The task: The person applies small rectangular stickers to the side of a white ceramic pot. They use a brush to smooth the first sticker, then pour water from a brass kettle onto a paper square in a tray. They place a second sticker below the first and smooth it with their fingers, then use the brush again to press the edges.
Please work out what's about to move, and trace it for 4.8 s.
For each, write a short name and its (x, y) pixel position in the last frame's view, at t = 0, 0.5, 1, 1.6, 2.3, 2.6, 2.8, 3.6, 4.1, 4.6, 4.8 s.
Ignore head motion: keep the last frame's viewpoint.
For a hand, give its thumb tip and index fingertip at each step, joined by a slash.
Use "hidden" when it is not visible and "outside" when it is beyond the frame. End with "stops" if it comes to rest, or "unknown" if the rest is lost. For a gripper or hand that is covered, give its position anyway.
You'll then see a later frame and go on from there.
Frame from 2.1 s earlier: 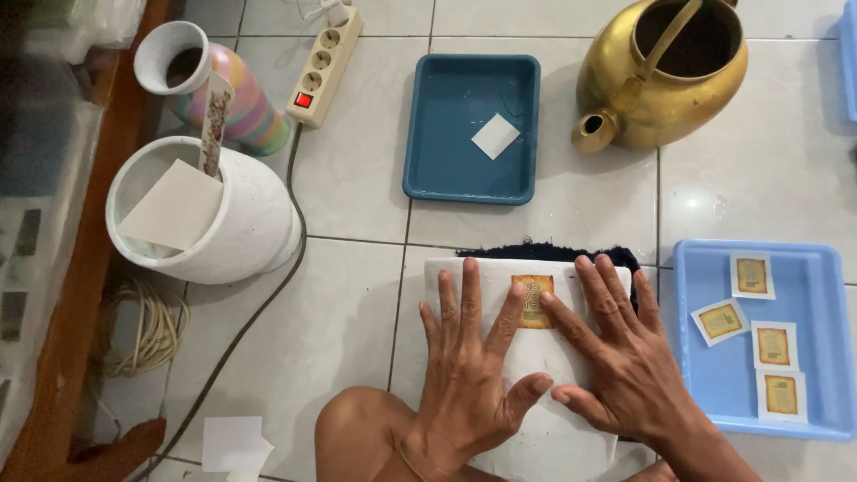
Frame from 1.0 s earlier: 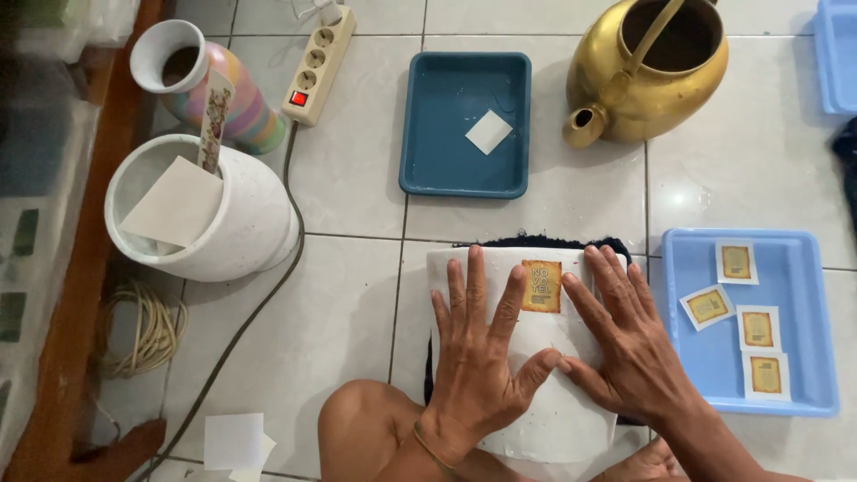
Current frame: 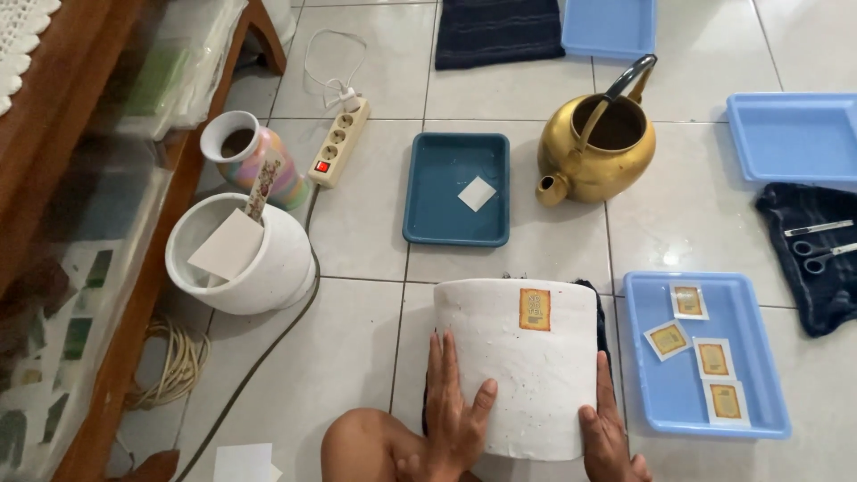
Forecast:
wide white ceramic pot: (517, 367) (515, 356) (503, 341) (500, 359) (509, 365) stops
yellow rectangular sticker: (534, 309) (534, 309) (507, 310) stops
yellow rectangular sticker: (667, 340) (667, 340) (667, 340) (667, 340) (667, 340) (667, 340) (667, 340) (658, 354) (664, 367) (675, 338) (650, 352)
left hand: (490, 381)/(445, 333) (492, 381)/(431, 328) (517, 361)/(495, 304) (463, 366)/(419, 314) (409, 460)/(385, 421) (414, 470)/(394, 437) (414, 463)/(396, 431) (422, 446)/(418, 416) (421, 447)/(419, 421) (427, 445)/(424, 421) (428, 446)/(426, 425)
right hand: (581, 401)/(604, 357) (577, 406)/(609, 352) (521, 370)/(525, 313) (567, 370)/(582, 313) (625, 418)/(622, 395) (624, 413)/(624, 402) (689, 386)/(692, 384) (665, 345)/(678, 333) (669, 363)/(680, 351) (679, 351)/(677, 355) (654, 366)/(652, 362)

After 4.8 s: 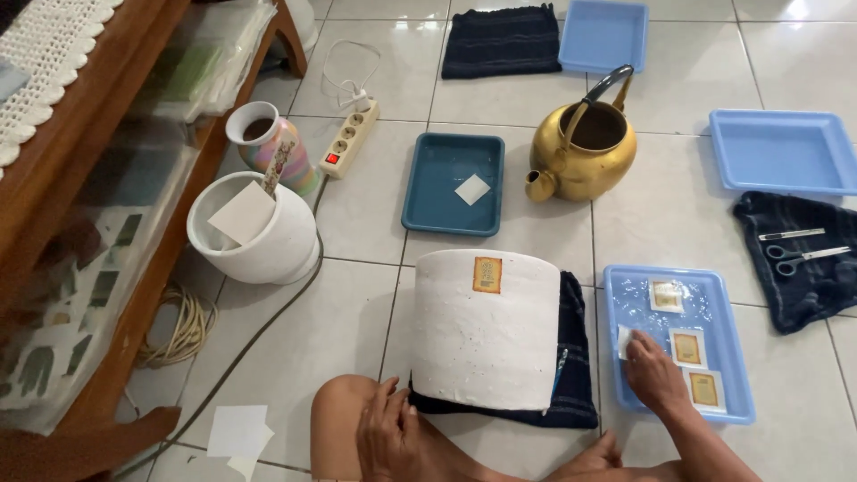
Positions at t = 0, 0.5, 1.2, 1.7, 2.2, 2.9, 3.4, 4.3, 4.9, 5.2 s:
yellow rectangular sticker: (625, 341) (625, 348) (650, 338) (613, 369) (567, 407) (549, 398) (524, 389) (486, 331) stops
white sticker backing paper: hidden hidden (664, 351) (636, 367) (597, 394) (554, 397) (526, 392) (489, 333) (490, 343) (488, 349)
left hand: (409, 408)/(409, 390) (410, 407)/(409, 391) (411, 409)/(409, 390) (422, 418)/(412, 386) (530, 385)/(531, 366) (537, 388)/(525, 344) (520, 367)/(501, 326) (458, 324)/(442, 304) (466, 310)/(445, 281) (479, 308)/(439, 273)
right hand: (630, 356)/(628, 353) (628, 361)/(617, 341) (668, 350)/(668, 342) (628, 368)/(637, 364) (593, 396)/(589, 385) (572, 398)/(564, 402) (539, 399)/(538, 395) (500, 345)/(498, 346) (503, 343)/(511, 338) (501, 345)/(509, 340)

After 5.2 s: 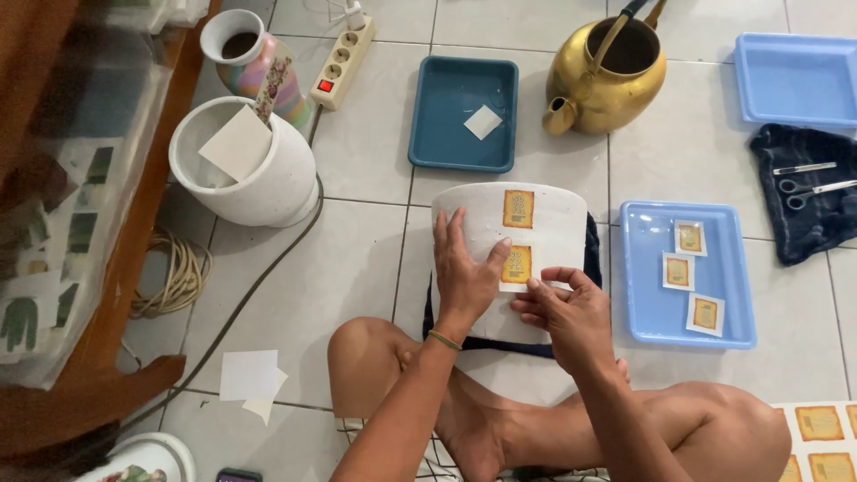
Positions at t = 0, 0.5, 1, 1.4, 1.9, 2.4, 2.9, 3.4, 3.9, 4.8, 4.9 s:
yellow rectangular sticker: (516, 264) (516, 264) (518, 263) (518, 263) (518, 263) (518, 263) (527, 259) (530, 254) stops
white sticker backing paper: (516, 284) (514, 289) (575, 343) (606, 216) (480, 133) stops
left hand: (511, 241)/(462, 206) (508, 240)/(461, 208) (496, 236)/(457, 209) (495, 256)/(458, 221) (481, 250)/(450, 225) (525, 284)/(510, 238) (531, 282)/(515, 237) (537, 279)/(518, 233) stops
right hand: (533, 279)/(538, 274) (533, 287)/(538, 279) (597, 361)/(591, 356) (620, 224)/(618, 224) (546, 139)/(544, 146) (545, 295)/(551, 256) (532, 288)/(536, 245) (530, 284)/(539, 242) (533, 283)/(540, 239) stops

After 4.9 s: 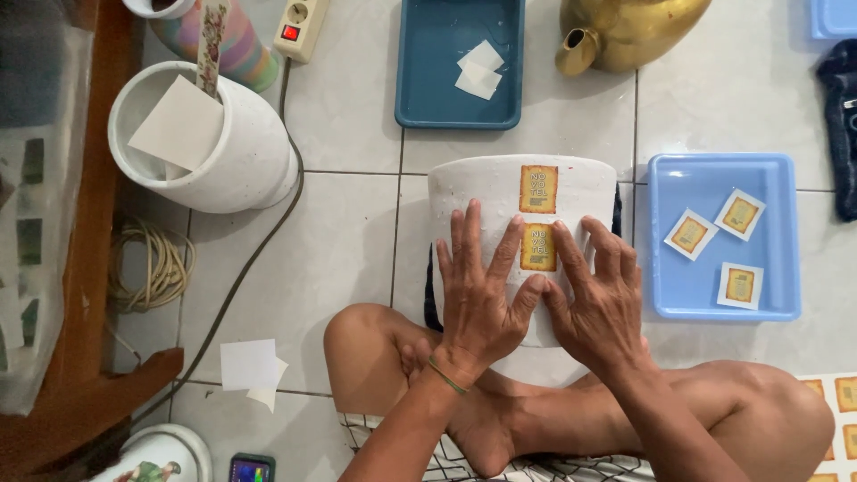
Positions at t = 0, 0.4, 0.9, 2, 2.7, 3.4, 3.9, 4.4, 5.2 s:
left hand: (544, 281)/(520, 219) (518, 287)/(495, 220) (526, 297)/(515, 233) (528, 293)/(516, 232) (525, 293)/(513, 231) (535, 298)/(521, 233) (532, 295)/(519, 234) stops
right hand: (540, 283)/(555, 225) (569, 295)/(579, 237) (546, 295)/(548, 237) (545, 290)/(549, 234) (542, 293)/(546, 238) (552, 296)/(561, 236) (547, 296)/(550, 240) stops

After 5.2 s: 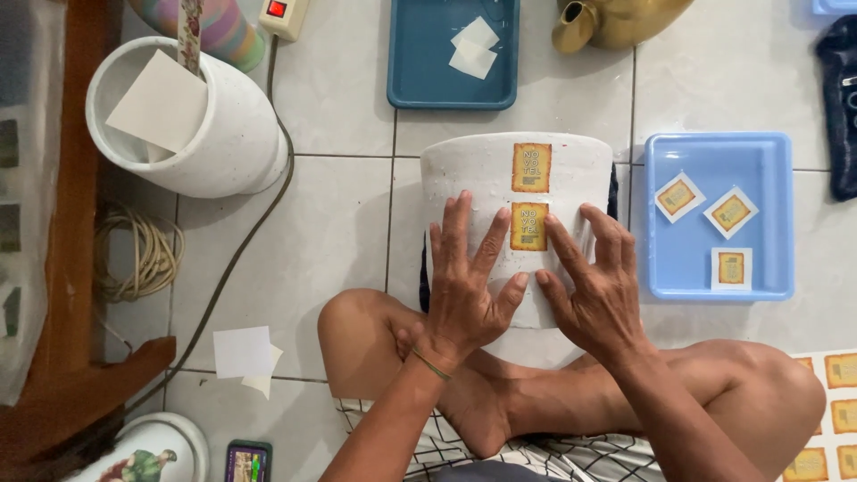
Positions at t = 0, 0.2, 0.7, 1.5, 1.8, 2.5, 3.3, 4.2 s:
left hand: (525, 278)/(510, 213) (525, 277)/(513, 215) (524, 278)/(505, 210) (487, 283)/(456, 222) (494, 286)/(461, 228) (517, 222)/(457, 169) (533, 273)/(498, 209) (532, 269)/(515, 218)
right hand: (540, 275)/(543, 221) (541, 274)/(544, 219) (546, 276)/(549, 218) (582, 277)/(592, 272) (583, 272)/(594, 273) (540, 268)/(540, 210) (528, 272)/(531, 214) (538, 267)/(539, 216)

